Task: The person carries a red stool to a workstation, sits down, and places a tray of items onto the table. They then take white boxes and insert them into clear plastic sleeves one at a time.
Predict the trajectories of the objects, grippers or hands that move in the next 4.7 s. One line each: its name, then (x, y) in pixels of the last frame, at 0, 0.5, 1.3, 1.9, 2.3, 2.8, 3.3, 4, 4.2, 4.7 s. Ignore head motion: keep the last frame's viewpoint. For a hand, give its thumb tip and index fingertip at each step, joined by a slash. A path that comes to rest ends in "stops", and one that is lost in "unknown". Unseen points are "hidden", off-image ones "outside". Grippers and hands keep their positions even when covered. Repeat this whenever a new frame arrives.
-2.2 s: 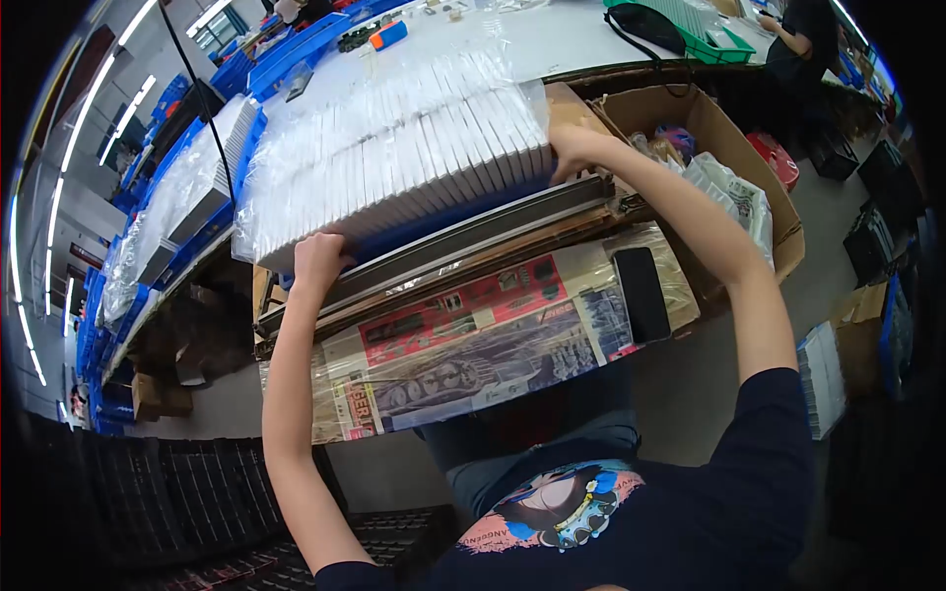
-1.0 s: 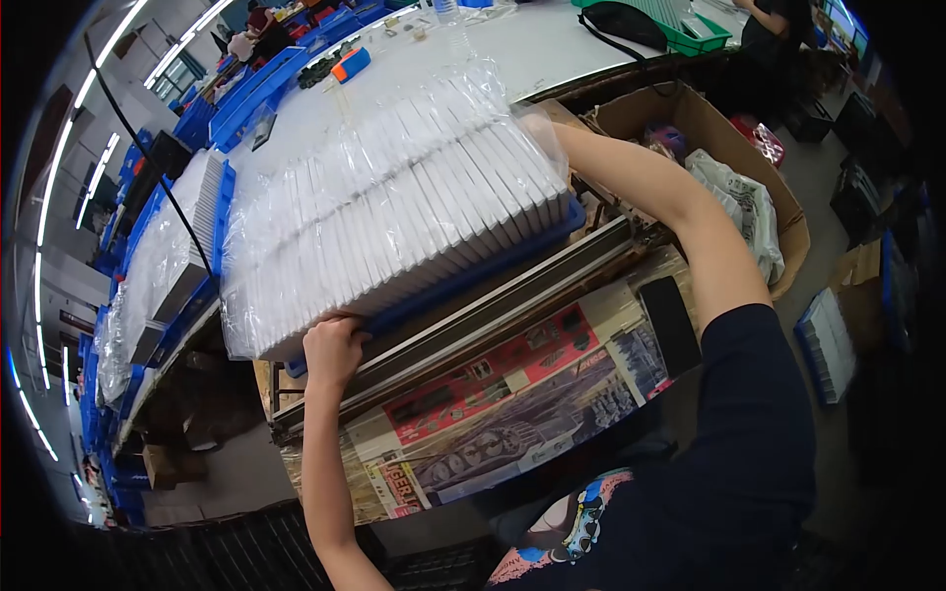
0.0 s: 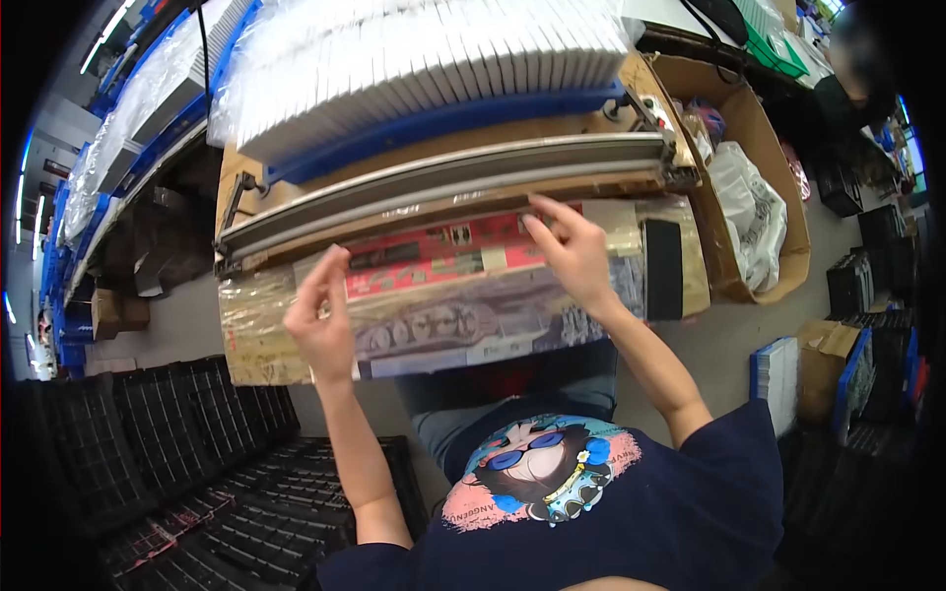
white box in clear sleeve: hidden hidden hidden (623, 67) (611, 54) (618, 159) (481, 300) (482, 295) (482, 301) (484, 283)
clear plastic strip: (436, 204) (503, 201) (714, 177) hidden hidden hidden hidden hidden hidden hidden
left hand: (338, 269)/(337, 249) outside (666, 524)/(674, 502) (468, 448)/(476, 432) (491, 400)/(503, 384) (450, 320)/(417, 262) (423, 246)/(435, 247) (420, 268)/(433, 252) (422, 291)/(432, 270) (433, 233)/(438, 229)
right hand: (532, 224)/(536, 202) (478, 211)/(475, 232) (726, 156)/(725, 136) (662, 17)/(652, 22) (627, 44)/(626, 42) (766, 149)/(714, 135) (525, 214)/(509, 224) (551, 252)/(539, 255) (549, 265)/(539, 270) (535, 207)/(521, 206)

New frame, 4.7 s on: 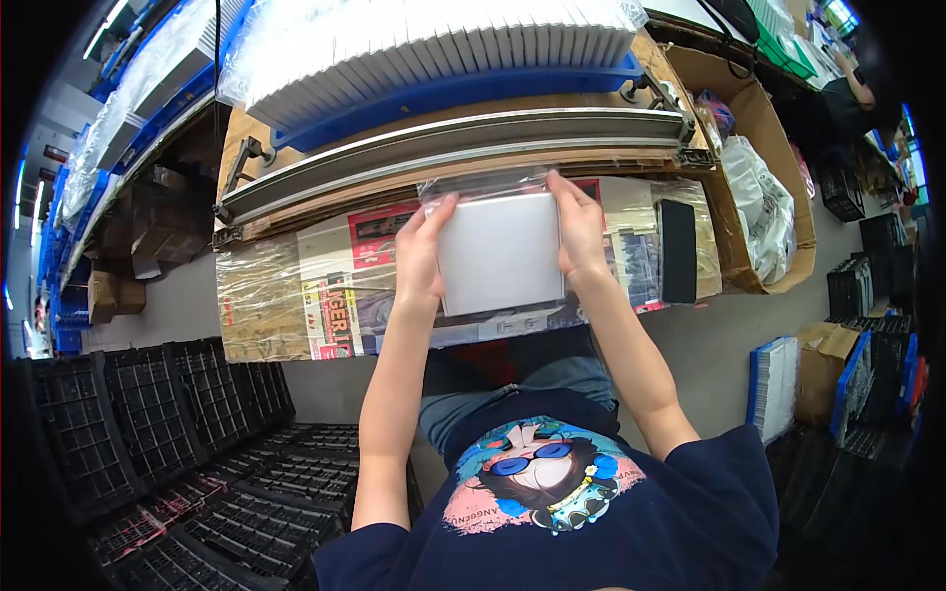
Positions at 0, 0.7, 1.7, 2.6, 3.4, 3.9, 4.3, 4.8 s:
white box in clear sleeve: (501, 253) (497, 229) (498, 225) (499, 228) (496, 230) (499, 231) (489, 280) (449, 332)
left hand: (451, 197)/(455, 195) (421, 189)/(436, 194) (443, 188)/(455, 192) (443, 189)/(454, 191) (441, 194)/(449, 195) (445, 194)/(454, 196) (430, 270)/(432, 249) (389, 350)/(385, 344)
right hand: (556, 176)/(540, 176) (546, 184)/(536, 190) (543, 183)/(535, 178) (546, 184)/(538, 181) (545, 186)/(535, 188) (549, 191)/(540, 188) (550, 261)/(542, 238) (448, 177)/(451, 170)

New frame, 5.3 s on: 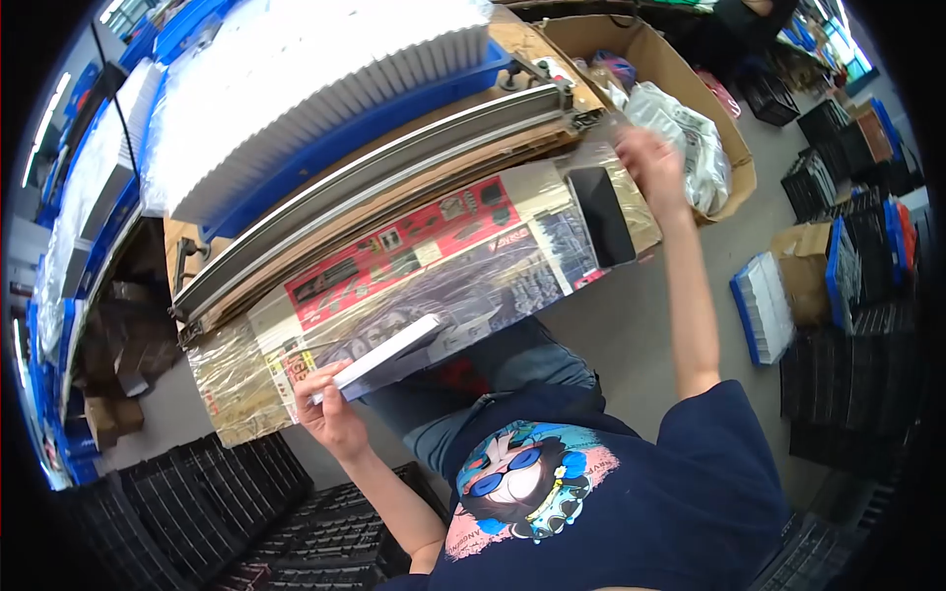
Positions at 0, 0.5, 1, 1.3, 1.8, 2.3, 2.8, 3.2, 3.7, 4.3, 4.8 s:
white box in clear sleeve: (384, 356) (418, 306) (435, 327) (483, 325) (460, 299) (454, 292) outside (463, 11) (481, 30) stops
white box in clear sleeve: hidden hidden hidden hidden hidden hidden hidden hidden (466, 19) outside (399, 265)
left hand: (329, 388)/(327, 380) (353, 344)/(352, 331) (308, 336)/(351, 298) (437, 325)/(444, 293) (424, 335)/(427, 321) (407, 324)/(419, 310) (399, 319)/(406, 296) (422, 324)/(427, 306) (439, 344)/(443, 325) (384, 332)/(387, 311) (367, 285)/(353, 259)
right hand: (630, 139)/(621, 136) (481, 294)/(487, 226) (478, 275)/(465, 262) (470, 257)/(435, 257) (524, 202)/(471, 222) (473, 251)/(470, 225) outside (466, 1)/outside (478, 5)/(474, 5) outside (454, 178)/(435, 204)

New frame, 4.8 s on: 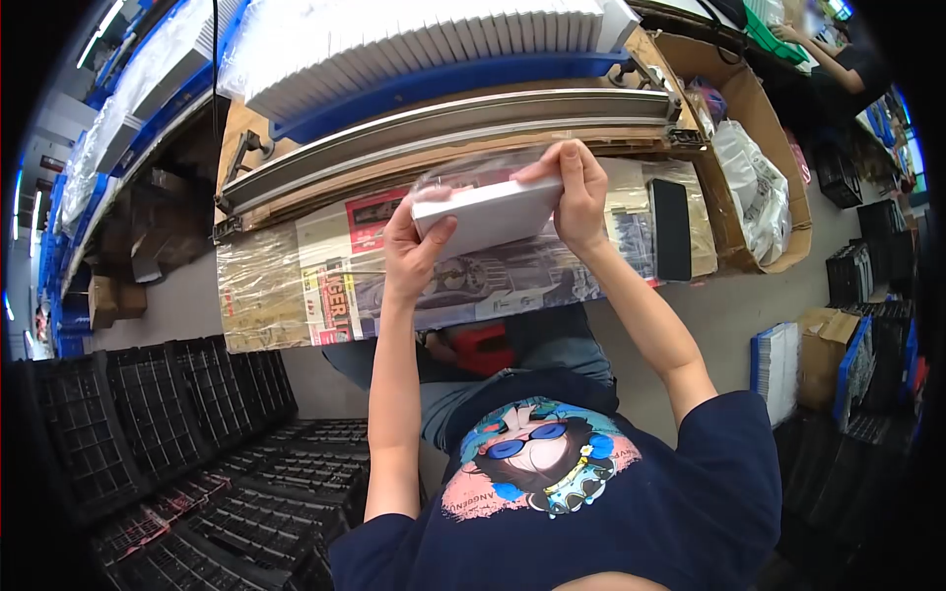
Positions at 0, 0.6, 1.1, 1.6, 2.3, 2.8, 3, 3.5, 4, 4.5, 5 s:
white box in clear sleeve: (491, 211) (499, 248) (498, 249) (497, 220) (495, 207) (492, 206) (495, 205) (537, 226) (572, 208) (550, 201) outside
left hand: (451, 221)/(444, 192) (443, 205)/(445, 204) (442, 203)/(447, 203) (383, 178)/(401, 174) (453, 175)/(457, 176) (453, 174)/(459, 172) (458, 173)/(463, 171) (504, 216)/(500, 197) (480, 260)/(471, 192) (508, 229)/(492, 186) (492, 274)/(497, 239)
right hand: (570, 146)/(543, 164) (547, 151)/(520, 165) (531, 201)/(519, 197) (539, 175)/(528, 173) (535, 162)/(523, 162) (535, 163)/(523, 162) (540, 164)/(528, 163) (569, 229)/(567, 202) (631, 222)/(625, 192) (622, 227)/(610, 187) outside

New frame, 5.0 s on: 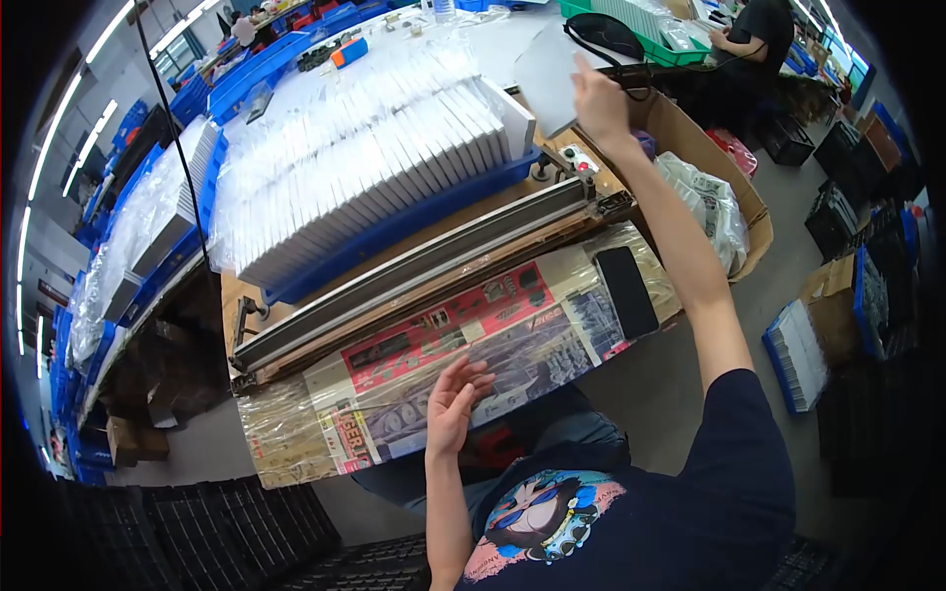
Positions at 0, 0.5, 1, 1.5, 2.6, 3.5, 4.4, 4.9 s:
white box in clear sleeve: (550, 77) (499, 115) (505, 128) stops
white box in clear sleeve: hidden hidden (488, 123) (492, 162) (465, 356) (462, 329) (487, 318) (470, 332)
left hand: (470, 387)/(467, 357) (458, 385)/(454, 354) (458, 386)/(455, 357) (424, 347)/(398, 304) (406, 331)/(412, 320) (410, 314)/(415, 308) (440, 303)/(446, 300) (427, 354)/(423, 341)
right hand: (574, 74)/(574, 55) (503, 103)/(496, 92) (495, 123)/(500, 114) (604, 95)/(559, 100) (492, 291)/(488, 308) (479, 286)/(478, 290) (510, 274)/(507, 274) (519, 309)/(535, 279)

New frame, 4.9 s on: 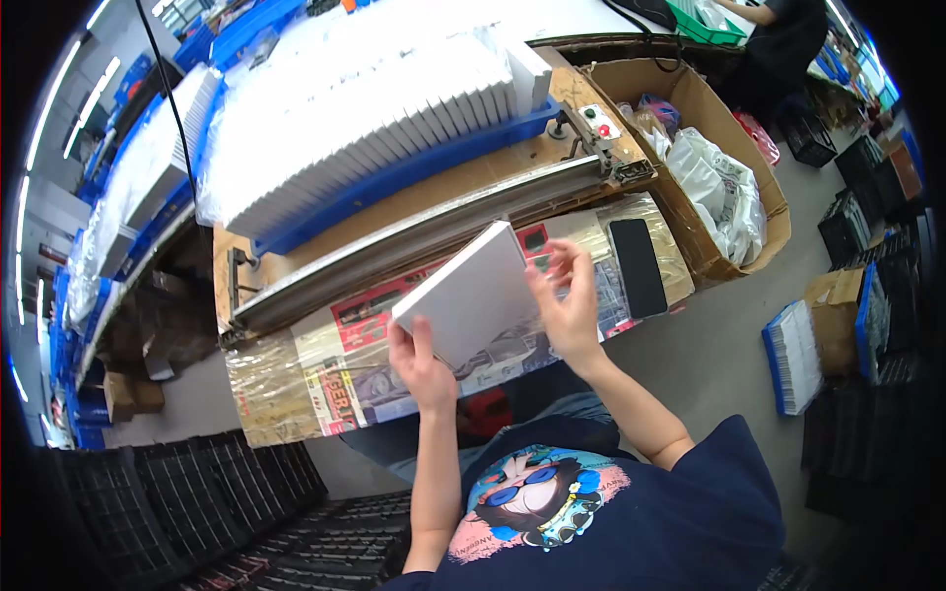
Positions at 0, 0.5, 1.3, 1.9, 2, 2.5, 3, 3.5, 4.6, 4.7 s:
white box in clear sleeve: (467, 297) (505, 280) (505, 66) (517, 76) stops
white box in clear sleeve: hidden hidden hidden (495, 73) (493, 71) (473, 279) (455, 318) (461, 330) (477, 345) (468, 368)
left hand: (418, 320)/(416, 305) (539, 347)/(528, 342) (462, 346)/(468, 335) (462, 348)/(468, 335) (461, 348)/(468, 334) (442, 309)/(392, 250) (419, 318)/(414, 312) (396, 305)/(405, 293) (441, 378)/(430, 352) (436, 382)/(428, 356)
right hand: (524, 278)/(544, 245) (527, 323)/(538, 255) (511, 46)/(505, 27) (503, 77)/(512, 63) (506, 65)/(509, 63) (565, 184)/(535, 191) (514, 244)/(497, 264) (502, 241)/(493, 225) (540, 352)/(553, 316) (566, 319)/(596, 267)

